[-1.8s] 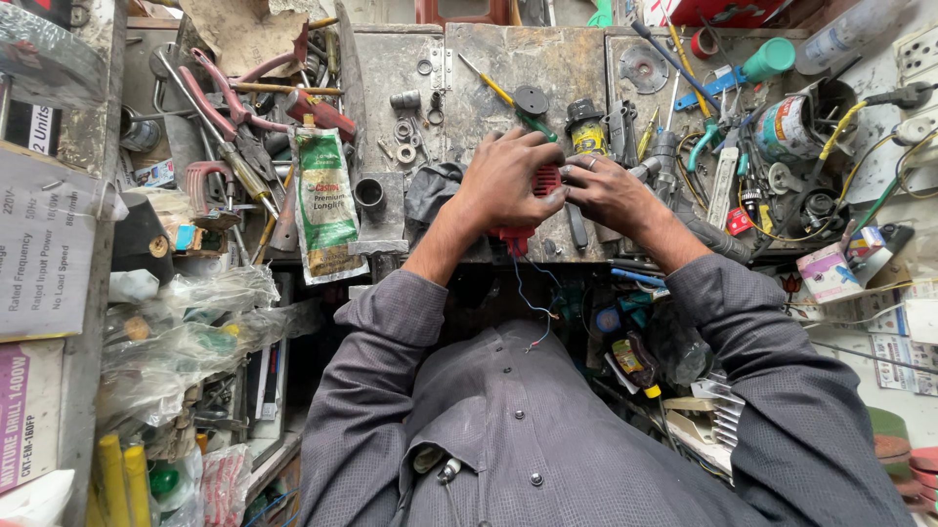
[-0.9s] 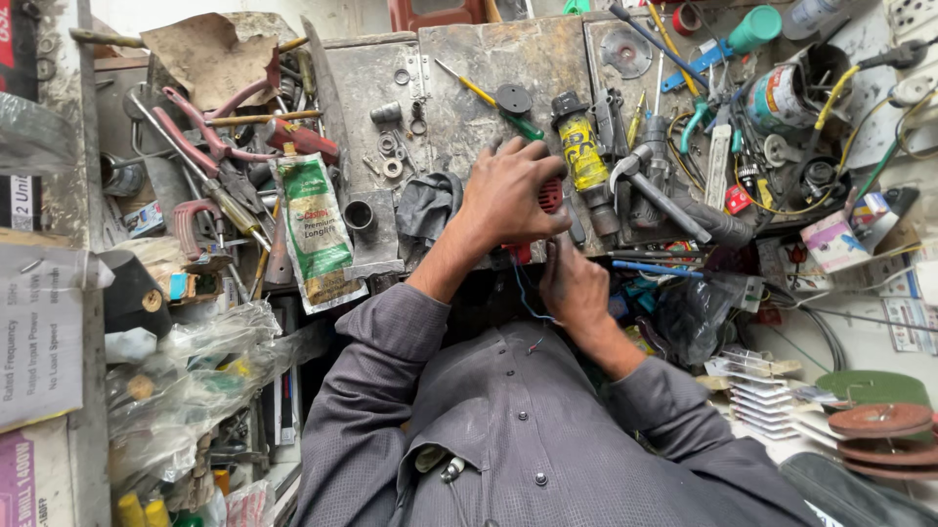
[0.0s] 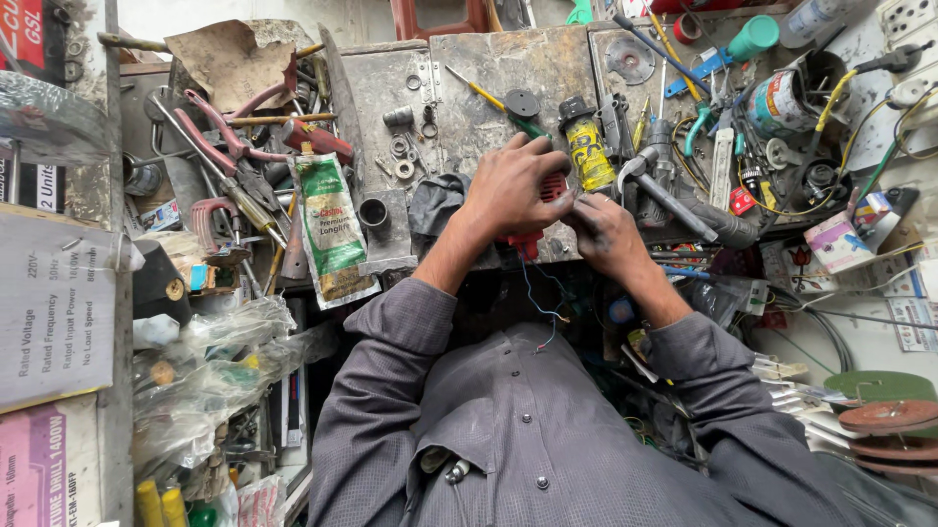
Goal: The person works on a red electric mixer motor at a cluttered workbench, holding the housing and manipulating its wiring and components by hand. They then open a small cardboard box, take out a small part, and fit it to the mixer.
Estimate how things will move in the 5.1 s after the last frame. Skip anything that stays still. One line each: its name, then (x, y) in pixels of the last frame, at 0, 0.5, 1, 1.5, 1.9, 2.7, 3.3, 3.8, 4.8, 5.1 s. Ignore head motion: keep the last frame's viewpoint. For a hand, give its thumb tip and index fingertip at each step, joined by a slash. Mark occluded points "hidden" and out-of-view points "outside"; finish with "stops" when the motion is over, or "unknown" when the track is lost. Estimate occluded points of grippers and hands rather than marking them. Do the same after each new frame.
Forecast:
small metal hex key: (563, 229) (559, 229) (556, 229) (540, 245) (546, 227) (558, 168) (556, 162) (558, 167) (571, 241) (553, 262)
left hand: (571, 199)/(560, 173) (574, 207)/(557, 173) (564, 204)/(546, 165) (569, 202)/(548, 166) (554, 199)/(539, 151) (559, 195)/(540, 150) (559, 194)/(540, 151) (561, 192)/(540, 149) (565, 205)/(542, 159) (561, 207)/(539, 166)
right hand: (569, 221)/(563, 207) (573, 228)/(566, 217) (552, 245)/(554, 232) (541, 261)/(538, 263) (547, 241)/(543, 238) (580, 198)/(563, 184) (575, 193)/(560, 180) (567, 207)/(567, 197) (591, 252)/(586, 251) (562, 278)/(567, 280)

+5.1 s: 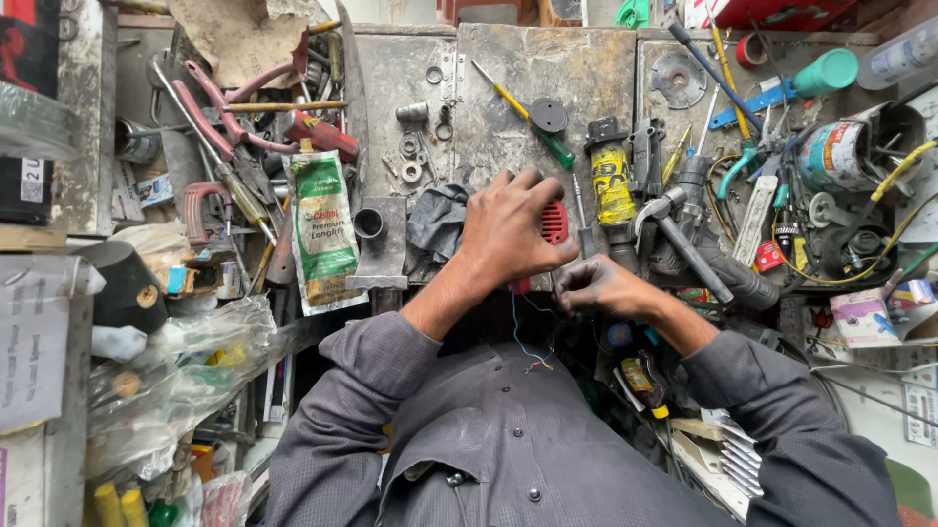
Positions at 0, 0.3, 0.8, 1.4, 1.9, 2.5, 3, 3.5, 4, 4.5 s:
red electric mixer motor: (547, 230) (537, 224) (530, 211) (513, 230) (510, 228) (511, 230) (512, 227) stops
small metal hex key: (555, 285) (527, 271) (536, 238) (509, 270) (543, 192) (521, 179) (531, 188) (538, 210) (536, 187) (525, 173)
left hand: (569, 244)/(553, 195) (561, 236)/(546, 183) (562, 227)/(535, 160) (525, 249)/(528, 180) (531, 232)/(524, 182) (531, 231)/(520, 182) (534, 231)/(520, 183) (541, 225)/(526, 177) (536, 223)/(523, 175) (531, 226)/(520, 175)
right hand: (562, 305)/(567, 307) (524, 296)/(519, 291) (531, 253)/(524, 252) (509, 281)/(502, 282) (567, 194)/(562, 188) (546, 165)/(520, 168) (541, 182)/(543, 173) (533, 230)/(532, 213) (554, 196)/(551, 190) (554, 171)/(536, 169)

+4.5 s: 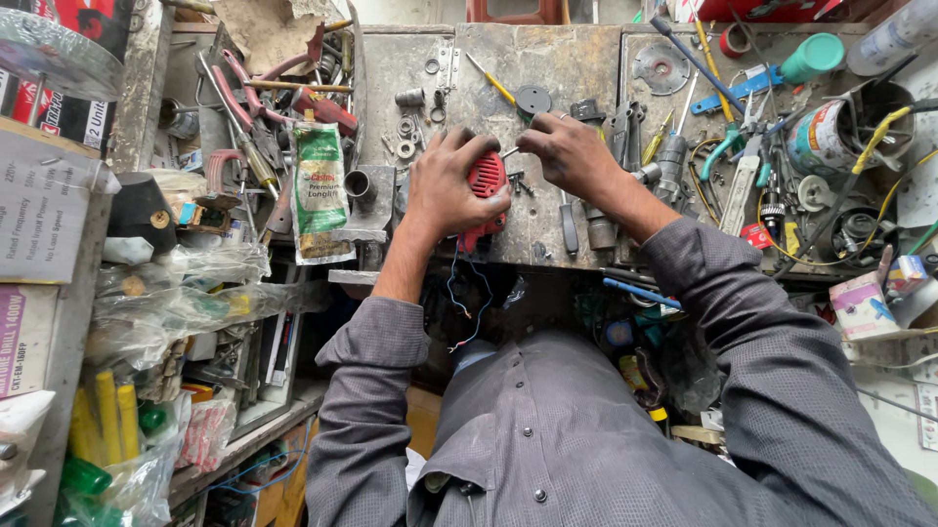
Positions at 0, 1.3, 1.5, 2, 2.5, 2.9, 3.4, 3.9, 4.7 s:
small metal hex key: (510, 152) (531, 183) (530, 187) (517, 188) (519, 160) (512, 160) (511, 158) (520, 167) (517, 175)
right hand: (538, 151)/(520, 149) (548, 190)/(537, 184) (542, 206)/(538, 207) (510, 203)/(504, 205) (537, 164)/(534, 158) (527, 160)/(521, 156) (536, 149)/(508, 148) (525, 168)/(528, 160) (522, 179)/(532, 172)

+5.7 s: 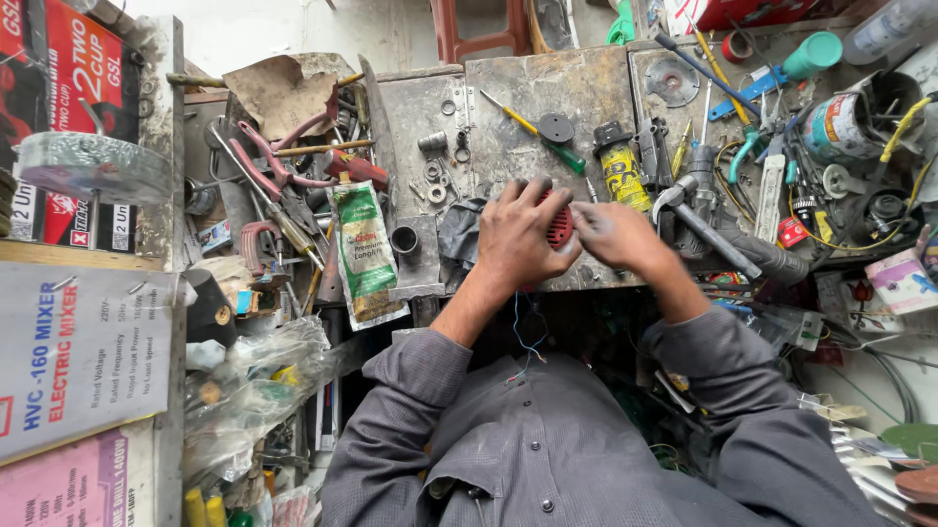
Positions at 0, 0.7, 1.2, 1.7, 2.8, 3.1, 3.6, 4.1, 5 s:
red electric mixer motor: (554, 230) (557, 235) (557, 234) (553, 225) (565, 211) (558, 212) (539, 229) stops
small metal hex key: hidden hidden hidden hidden (602, 229) (551, 216) (523, 253) stops
left hand: (575, 239)/(565, 199) (574, 244)/(566, 197) (576, 244)/(570, 190) (573, 244)/(564, 185) (578, 193)/(566, 163) (554, 239)/(556, 227) (520, 263)/(519, 250) (518, 265)/(519, 252) (516, 268)/(514, 244)
right hand: (571, 220)/(572, 209) (584, 170)/(526, 213) (592, 189)/(521, 198) (571, 227)/(570, 244) (615, 236)/(600, 235) (559, 261)/(560, 247) (515, 195)/(518, 184) stops

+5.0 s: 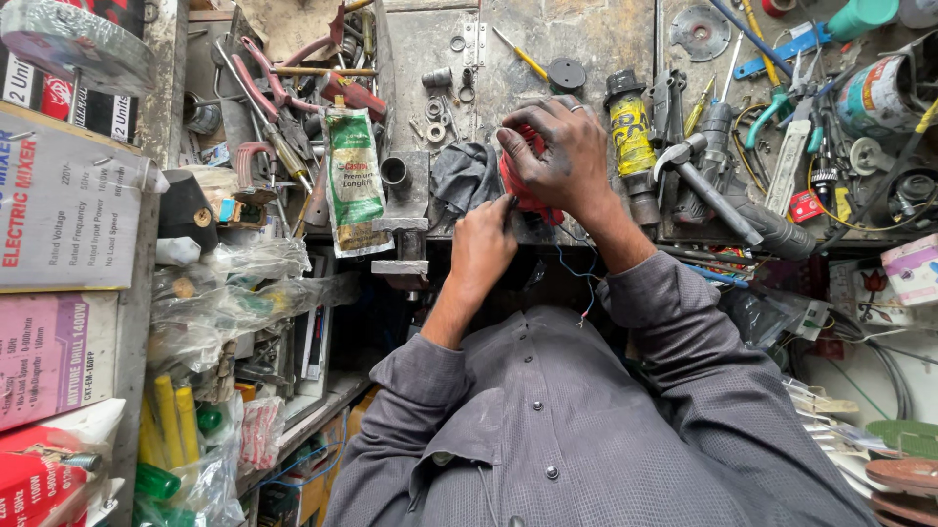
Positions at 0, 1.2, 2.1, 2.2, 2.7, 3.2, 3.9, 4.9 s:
left hand: (509, 217)/(509, 193) (503, 198)/(499, 196) (508, 199)/(509, 188) (511, 196)/(510, 189) (511, 193)/(509, 188) (506, 198)/(504, 186) (506, 201)/(504, 198) (495, 203)/(493, 198)
right hand: (502, 135)/(510, 127) (513, 183)/(513, 136) (520, 168)/(521, 130) (520, 167)/(521, 130) (512, 168)/(516, 130) (504, 166)/(505, 129) (497, 165)/(502, 127) (505, 194)/(498, 143)

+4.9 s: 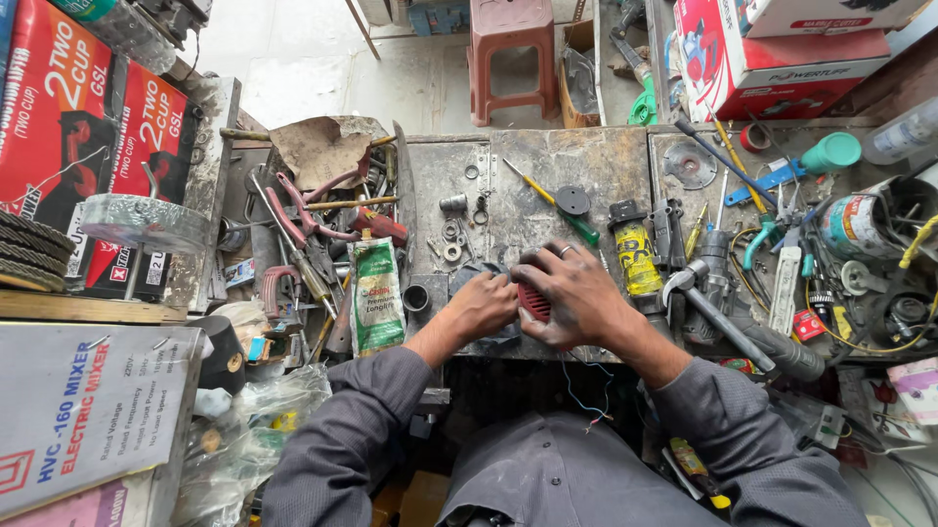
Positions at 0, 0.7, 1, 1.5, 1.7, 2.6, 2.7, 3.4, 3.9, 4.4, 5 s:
red electric mixer motor: (536, 303) (539, 288) (540, 288) (540, 289) (539, 288) (541, 289) (540, 288) (545, 300) (548, 292) (559, 287) (557, 290)
left hand: (507, 310)/(505, 306) (516, 313)/(512, 290) (516, 305)/(522, 294) (521, 305)/(520, 299) (520, 306)/(521, 297) (528, 311)/(521, 299) (523, 314)/(516, 297) (514, 308)/(511, 303) (526, 307)/(527, 289) (516, 275)/(516, 268) (532, 275)/(528, 272)
right hand: (524, 319)/(516, 272) (520, 295)/(520, 259) (524, 294)/(521, 257) (524, 294)/(521, 260) (523, 293)/(521, 259) (521, 296)/(522, 261) (521, 299)/(528, 255) (530, 308)/(531, 265) (531, 298)/(535, 257) (556, 291)/(543, 252) (547, 292)/(538, 257)

